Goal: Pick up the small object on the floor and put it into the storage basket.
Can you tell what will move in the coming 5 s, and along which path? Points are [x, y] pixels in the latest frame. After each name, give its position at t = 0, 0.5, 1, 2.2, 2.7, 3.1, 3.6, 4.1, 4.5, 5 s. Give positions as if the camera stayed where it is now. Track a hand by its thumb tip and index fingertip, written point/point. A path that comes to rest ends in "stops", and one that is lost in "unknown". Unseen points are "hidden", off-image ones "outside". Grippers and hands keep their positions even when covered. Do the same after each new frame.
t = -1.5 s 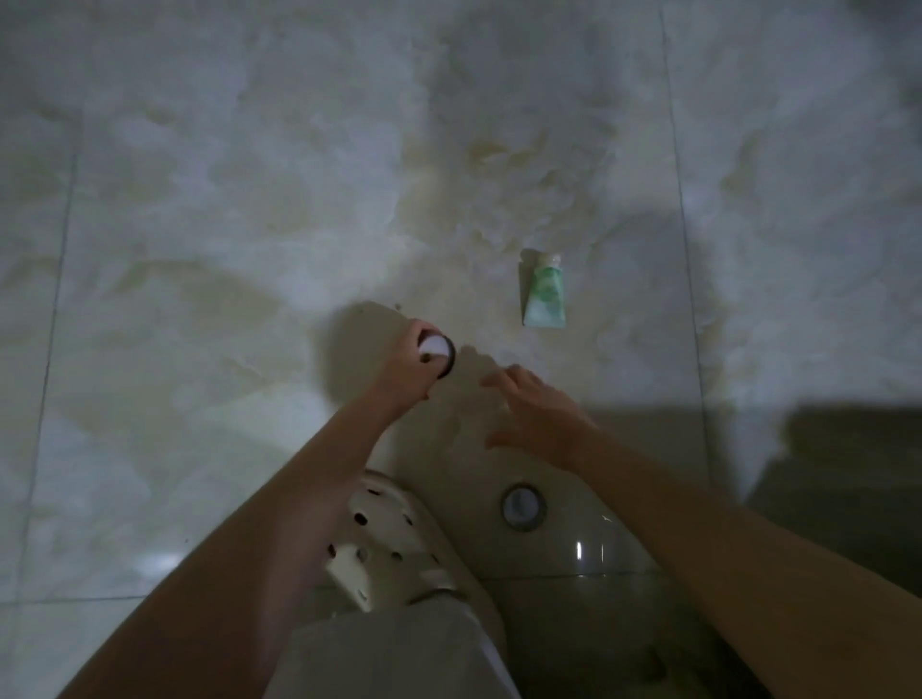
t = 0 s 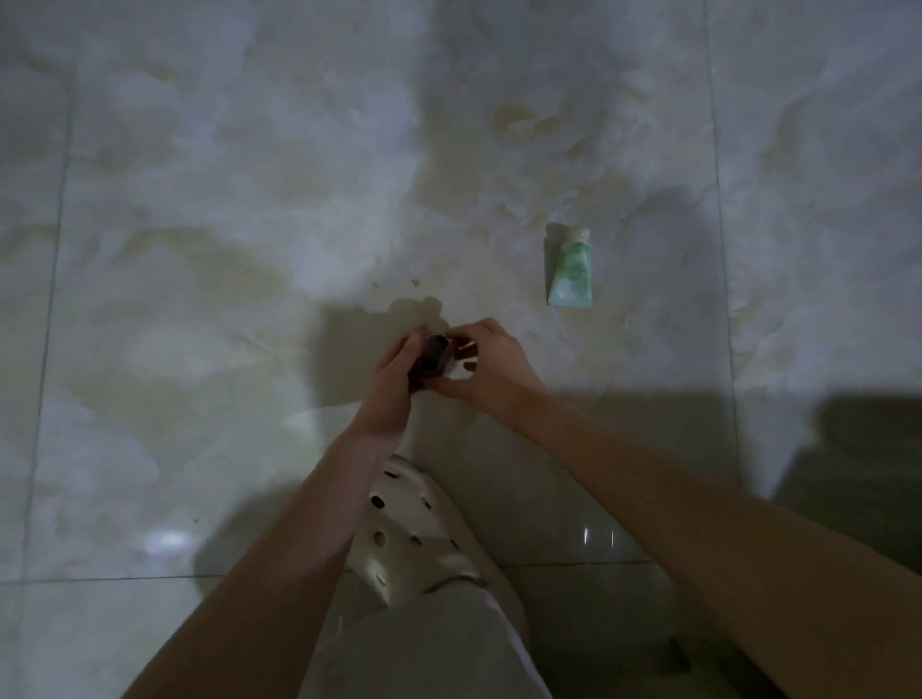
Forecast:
small round tin: [424, 363] [405, 357] [394, 346] [380, 356] [194, 412] outside outside hidden hidden hidden
round patterned tin lid: [439, 355] [417, 347] [395, 334] [380, 343] [169, 412] outside hidden hidden hidden hidden
green cream tube: [572, 271] [572, 271] [572, 271] [524, 269] [328, 275] outside hidden hidden hidden hidden
left hand: [418, 334]/[437, 326] [392, 322]/[425, 324] [376, 310]/[413, 315] [397, 351]/[374, 334] [201, 396]/[190, 403] outside outside unknown
right hand: [424, 385]/[443, 341] [425, 377]/[412, 325] [392, 352]/[397, 304] [538, 284]/[545, 291] [358, 247]/[354, 262] outside unknown

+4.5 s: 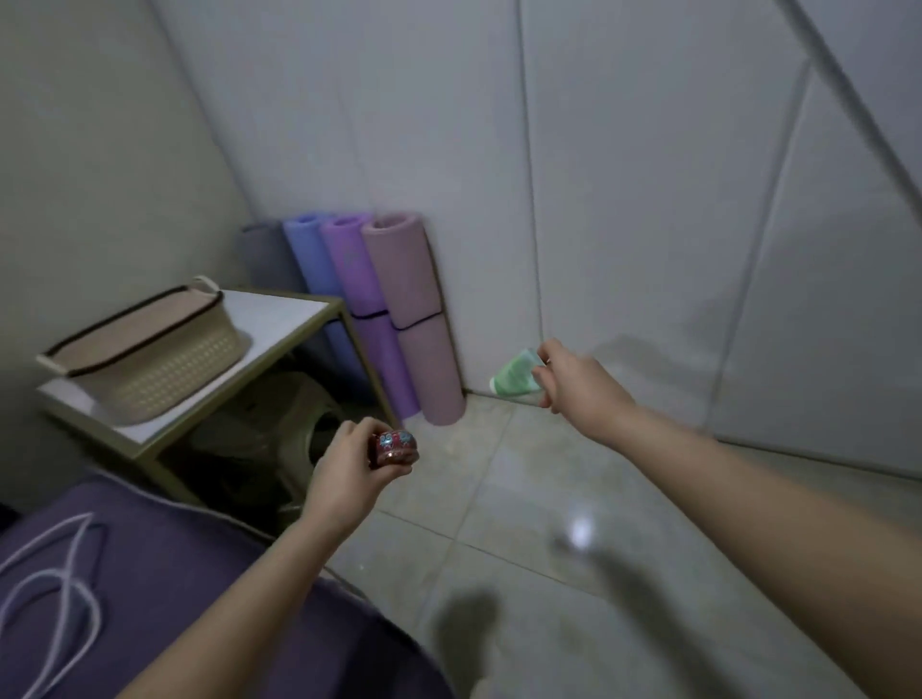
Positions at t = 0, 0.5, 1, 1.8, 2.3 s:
small round tin: [393, 454] [216, 439] [320, 371] [142, 324] [119, 341]
round patterned tin lid: [395, 442] [214, 429] [319, 363] [136, 318] [119, 336]
green cream tube: [517, 375] [313, 351] [384, 311] [212, 252] [126, 251]
left hand: [411, 470]/[394, 442] [233, 442]/[208, 425] [322, 374]/[307, 348] [152, 321]/[120, 317] [122, 340]/[105, 326]
right hand: [539, 370]/[543, 373] [347, 339]/[352, 340] [401, 306]/[406, 309] [250, 269]/[257, 270] [174, 268]/[181, 272]

